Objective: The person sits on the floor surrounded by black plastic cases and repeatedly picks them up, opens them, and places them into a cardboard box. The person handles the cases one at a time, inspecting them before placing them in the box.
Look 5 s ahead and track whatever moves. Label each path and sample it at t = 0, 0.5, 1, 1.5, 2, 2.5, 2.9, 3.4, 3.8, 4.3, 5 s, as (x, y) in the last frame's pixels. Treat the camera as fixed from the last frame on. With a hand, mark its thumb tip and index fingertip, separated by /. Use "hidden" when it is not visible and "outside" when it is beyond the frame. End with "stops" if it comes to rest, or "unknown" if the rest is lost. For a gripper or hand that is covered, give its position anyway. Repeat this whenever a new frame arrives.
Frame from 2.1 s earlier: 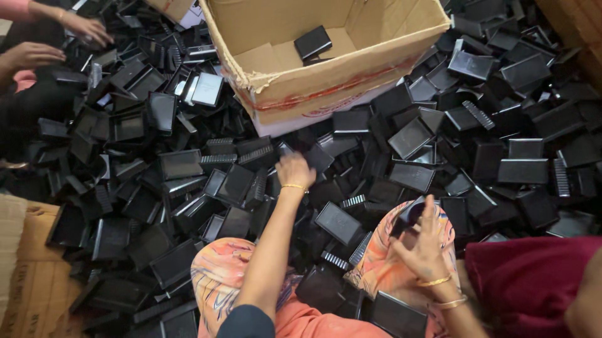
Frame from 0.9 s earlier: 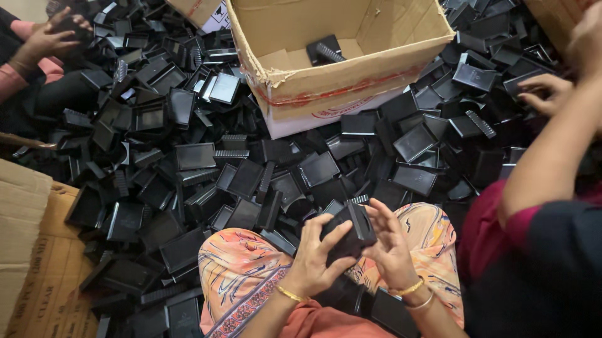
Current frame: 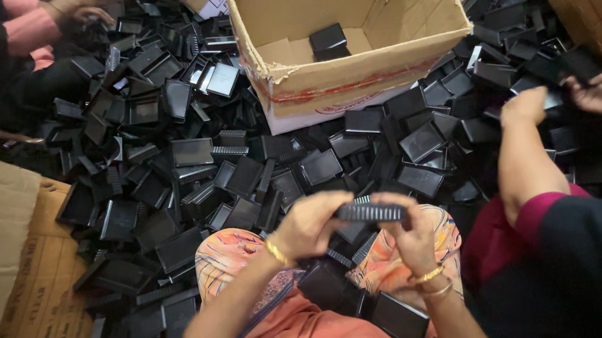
black plastic case: (371, 212) (356, 50) (356, 50) (356, 50) (356, 50) (356, 50) (356, 50) (356, 50) hidden hidden hidden
black plastic case: (342, 218) (342, 217) (366, 212) (358, 226) (357, 222) (363, 240) (374, 246) (368, 153) (305, 32) hidden hidden
black plastic case half: (321, 166) (320, 161) (352, 222) (350, 230) (351, 225) (359, 241) (372, 247) (366, 152) hidden hidden hidden
black plastic case: hidden hidden hidden hidden hidden hidden hidden hidden (325, 214) (345, 225) (339, 226)
left hand: (342, 222)/(349, 196) (335, 172)/(347, 152) (358, 244)/(355, 209) (353, 270)/(356, 232) (351, 257)/(356, 222) (344, 275)/(359, 239) (354, 262)/(353, 237) (329, 170)/(335, 159) (311, 203)/(310, 198) (354, 266)/(344, 218) (340, 266)/(340, 224)
right hand: (380, 222)/(387, 196) (343, 238)/(348, 208) (368, 236)/(382, 193) (361, 258)/(379, 197) (362, 247)/(390, 193) (364, 254)/(379, 213) (401, 240)/(400, 226) (386, 204)/(402, 186) (335, 234)/(330, 206) (350, 230)/(355, 192) (350, 244)/(361, 192)

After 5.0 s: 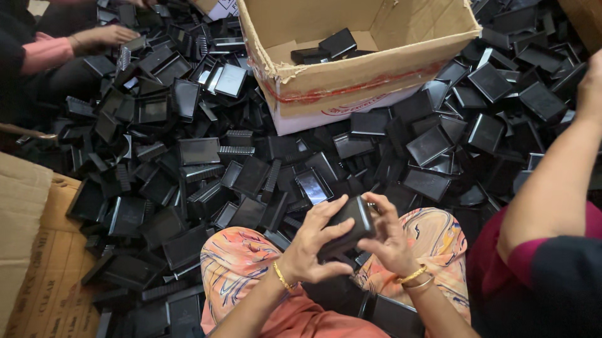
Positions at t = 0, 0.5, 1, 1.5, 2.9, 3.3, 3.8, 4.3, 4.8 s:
black plastic case: (344, 228) (365, 90) (337, 28) (337, 28) (337, 28) (337, 28) hidden hidden hidden
ribbed black plastic case: hidden hidden (315, 183) (247, 200) (357, 240) (369, 211) (327, 41) (327, 41) hidden
black plastic case: hidden hidden hidden hidden hidden hidden (395, 190) (407, 197) (417, 234)
left hand: (345, 268)/(346, 226) (326, 110)/(339, 82) (311, 204)/(327, 188) (228, 191)/(242, 175) (362, 280)/(356, 225) (344, 228)/(349, 203) (351, 185)/(357, 179) (336, 227)/(337, 206) (369, 269)/(361, 250)
right hand: (355, 246)/(367, 194) (363, 190)/(375, 163) (313, 231)/(326, 213) (362, 199)/(370, 180) (377, 226)/(387, 180) (377, 222)/(378, 201) (393, 213)/(386, 189) (408, 212)/(415, 200) (416, 256)/(442, 226)

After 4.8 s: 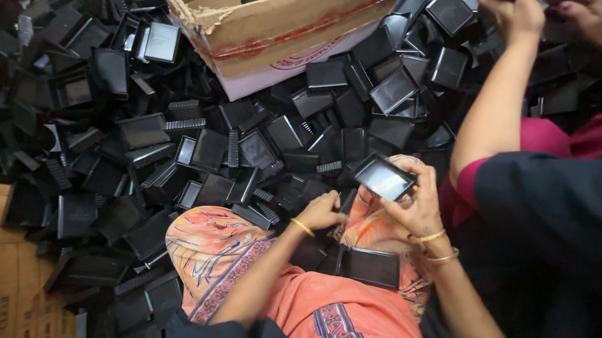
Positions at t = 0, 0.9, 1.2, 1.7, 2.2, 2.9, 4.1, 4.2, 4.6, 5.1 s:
black plastic case: (384, 178) (338, 212) (338, 212) hidden hidden hidden hidden hidden hidden hidden
black plastic case: (373, 268) (373, 268) (373, 268) (361, 257) (369, 238) (336, 233) hidden hidden hidden hidden
black plastic case half: hidden hidden hidden (322, 217) (319, 201) (330, 240) hidden hidden hidden hidden
black plastic case: hidden hidden hidden hidden hidden hidden hidden (335, 254) (363, 213) (371, 217)
left hand: (345, 219)/(335, 203) (328, 238)/(332, 206) (317, 223)/(330, 196) (325, 233)/(336, 210) (305, 208)/(305, 194) (340, 265)/(333, 230) (276, 69)/(275, 49) (296, 77)/(293, 50) (308, 271)/(319, 230) (283, 203)/(290, 175)
right hand: (384, 200)/(406, 167) (361, 217)/(361, 174) (358, 223)/(358, 204) (368, 280)/(347, 252) (374, 221)/(359, 206) (357, 245)/(360, 200) (339, 271)/(331, 233) (335, 278)/(333, 248) (372, 233)/(385, 215) (368, 238)/(374, 186)

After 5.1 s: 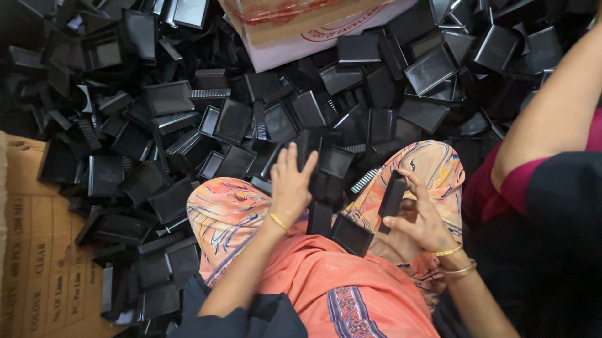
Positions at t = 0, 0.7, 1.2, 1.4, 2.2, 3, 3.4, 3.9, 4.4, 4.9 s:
black plastic case: (392, 202) (367, 195) (376, 184) (377, 183) (357, 197) (358, 197) (362, 193) hidden hidden hidden
black plastic case half: (303, 155) (290, 173) (280, 134) hidden hidden hidden hidden hidden hidden hidden
black plastic case half: (351, 235) (351, 235) (351, 235) (351, 235) (351, 235) (351, 235) (351, 235) (348, 228) (387, 176) (381, 130)
ribbed black plastic case: hidden hidden hidden hidden hidden hidden hidden hidden (330, 133) (259, 157)
left hand: (302, 181)/(311, 153) (282, 156)/(272, 141) (286, 149)/(272, 132) (310, 151)/(312, 127) (356, 231)/(359, 184) (350, 206)/(332, 200) (344, 204)/(340, 179) (334, 104)/(350, 78) (327, 145)/(308, 127) (253, 173)/(243, 175)
right hand: (387, 224)/(399, 171) (375, 198)/(377, 169) (392, 188)/(396, 158) (388, 188)/(395, 156) (370, 205)/(381, 157) (374, 209)/(373, 191) (375, 199)/(380, 181) (355, 253)/(347, 221) (387, 203)/(403, 176) (313, 232)/(316, 202)

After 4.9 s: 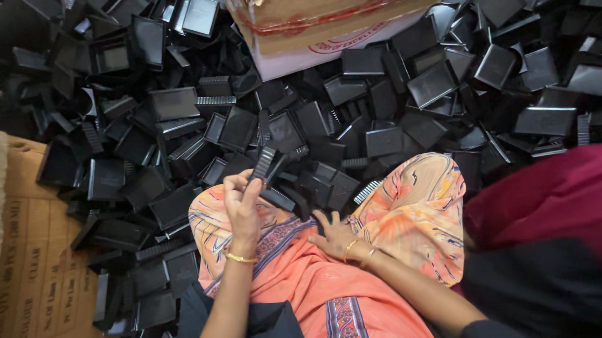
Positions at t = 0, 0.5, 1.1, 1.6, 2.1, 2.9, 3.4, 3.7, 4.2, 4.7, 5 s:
ribbed black plastic case: (263, 165) (225, 169) (222, 183) (232, 176) (317, 193) (319, 174) outside hidden hidden hidden hidden
black plastic case: hidden hidden hidden hidden hidden hidden hidden (294, 199) (274, 133) (341, 189) (336, 189)
left hand: (257, 181)/(247, 183) (214, 187)/(211, 180) (212, 198)/(212, 191) (230, 193)/(225, 186) (325, 229)/(313, 190) (313, 202)/(300, 178) (267, 27)/outside (290, 208)/(292, 176) (262, 151)/(256, 138) (338, 213)/(333, 181) (336, 218)/(333, 187)
right hand: (313, 241)/(317, 211) (331, 166)/(348, 128) (297, 192)/(290, 181) (289, 199)/(277, 181) (332, 187)/(328, 143) (340, 178)/(336, 146) (310, 206)/(322, 196) (306, 218)/(314, 212) (345, 192)/(350, 163) (362, 192)/(354, 158) (354, 202)/(356, 158)

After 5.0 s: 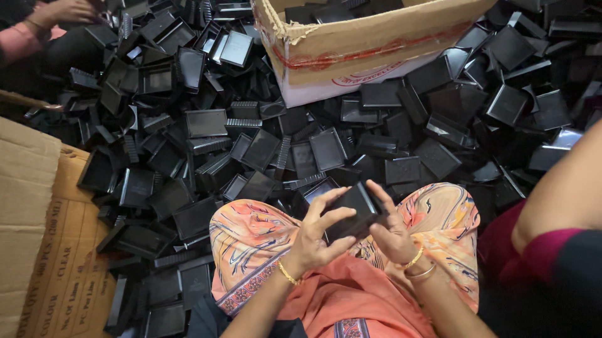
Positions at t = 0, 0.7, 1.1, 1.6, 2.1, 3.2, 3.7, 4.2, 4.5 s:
black plastic case: (351, 213) (354, 208) (377, 22) outside stops
glossy black plastic case: (320, 192) (320, 192) (320, 192) (331, 211) (341, 196) outside outside stops
black plastic case half: (327, 149) (327, 149) (327, 149) (325, 143) (329, 199) outside hidden hidden hidden
black plastic case: hidden hidden hidden hidden hidden (371, 163) (373, 163) (359, 210) (362, 217)
left hand: (351, 241)/(350, 211) (340, 224)/(336, 199) (325, 75)/(335, 44) (329, 162)/(344, 160) (329, 221)/(326, 191) (303, 51)/(296, 23) (288, 121)/(283, 114) (355, 192)/(350, 186) (364, 227)/(356, 197)
right hand: (368, 227)/(371, 184) (368, 216)/(372, 185) (341, 204)/(333, 183) (348, 219)/(345, 211) (352, 224)/(359, 183) (372, 163)/(382, 139) (377, 177)/(381, 164) (362, 210)/(382, 177) (373, 204)/(398, 172)

